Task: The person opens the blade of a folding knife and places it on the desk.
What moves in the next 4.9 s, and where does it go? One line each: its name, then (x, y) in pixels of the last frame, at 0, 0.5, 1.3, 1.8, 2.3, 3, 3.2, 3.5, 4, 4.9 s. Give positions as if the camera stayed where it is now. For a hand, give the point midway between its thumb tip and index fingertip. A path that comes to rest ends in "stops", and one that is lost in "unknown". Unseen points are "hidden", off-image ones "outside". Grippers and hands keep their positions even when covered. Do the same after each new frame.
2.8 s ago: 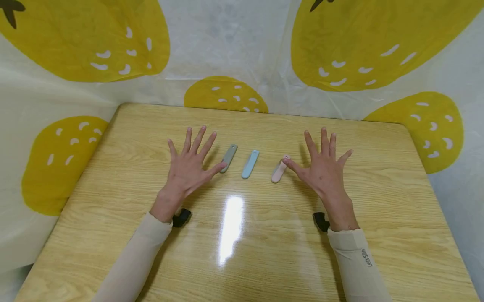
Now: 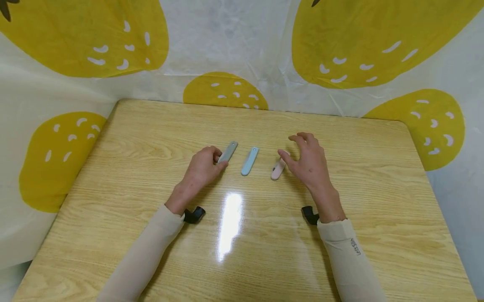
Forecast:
gray-green folding knife: (228, 154) (229, 153) (242, 154) (250, 157) (254, 158) (258, 158) stops
left hand: (228, 160) (228, 160) (239, 161) (246, 164) (251, 164) stops
right hand: (291, 145) (288, 146) (280, 146) (272, 144) (267, 146) (270, 147) (272, 147) (272, 146) (268, 147) (268, 147)

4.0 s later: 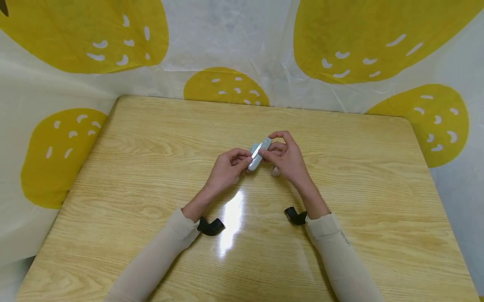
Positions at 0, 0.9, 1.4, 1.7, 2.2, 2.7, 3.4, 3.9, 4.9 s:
left hand: (257, 158) (255, 160) (253, 161) (251, 160) (248, 156) (250, 157) (244, 149) (243, 145) (243, 144)

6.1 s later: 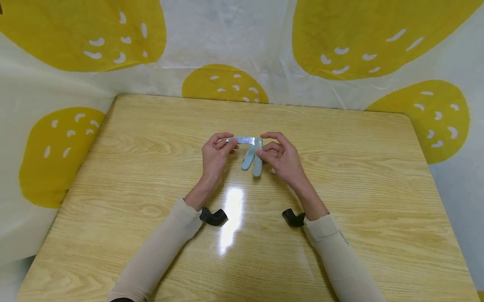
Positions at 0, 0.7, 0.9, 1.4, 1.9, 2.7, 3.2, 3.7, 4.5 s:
gray-green folding knife: (258, 158) (257, 157) (258, 157) (257, 159) (256, 160) (256, 162) (257, 163) (256, 164) (255, 168)
left hand: (240, 137) (242, 135) (242, 135) (240, 134) (239, 133) (242, 129) (242, 128) (243, 128) (246, 130)
right hand: (264, 144) (264, 143) (264, 143) (262, 147) (261, 148) (260, 150) (259, 151) (258, 152) (257, 157)

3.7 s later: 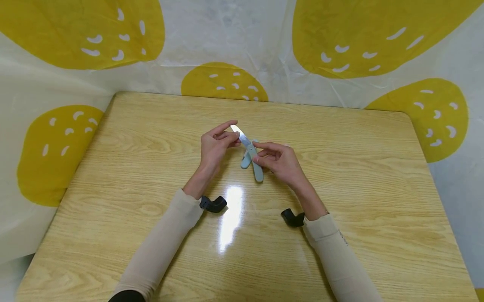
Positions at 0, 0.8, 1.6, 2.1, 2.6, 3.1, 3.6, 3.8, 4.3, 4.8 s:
gray-green folding knife: (256, 163) (255, 167) (254, 164) (252, 159) (250, 155) (250, 151) (246, 149) (244, 149) (238, 150) (230, 151)
left hand: (242, 126) (246, 128) (247, 127) (251, 140) (250, 145) (251, 149) (251, 152) (249, 152) (241, 154) (233, 156)
right hand: (258, 151) (257, 156) (258, 154) (258, 151) (259, 148) (260, 144) (258, 143) (258, 141) (261, 131) (252, 128)

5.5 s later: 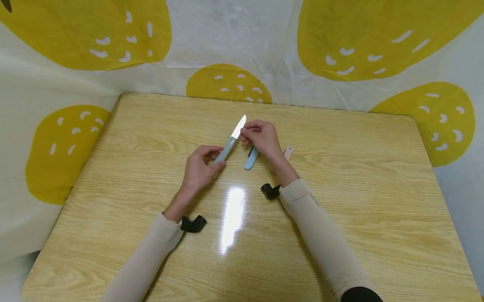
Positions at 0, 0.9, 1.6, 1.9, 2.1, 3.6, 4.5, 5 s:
left hand: (228, 156) (223, 157) (222, 157) (222, 156) (223, 156) (252, 160) stops
right hand: (246, 129) (238, 130) (238, 131) (243, 129) (246, 127) (267, 133) (265, 143) (264, 141)

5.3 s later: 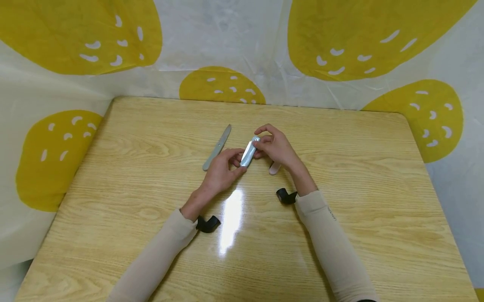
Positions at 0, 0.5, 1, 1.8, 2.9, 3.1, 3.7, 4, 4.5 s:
left hand: (250, 160) (252, 155) (251, 149) (251, 150) (250, 152) (250, 150) (252, 146) (251, 148) (249, 150)

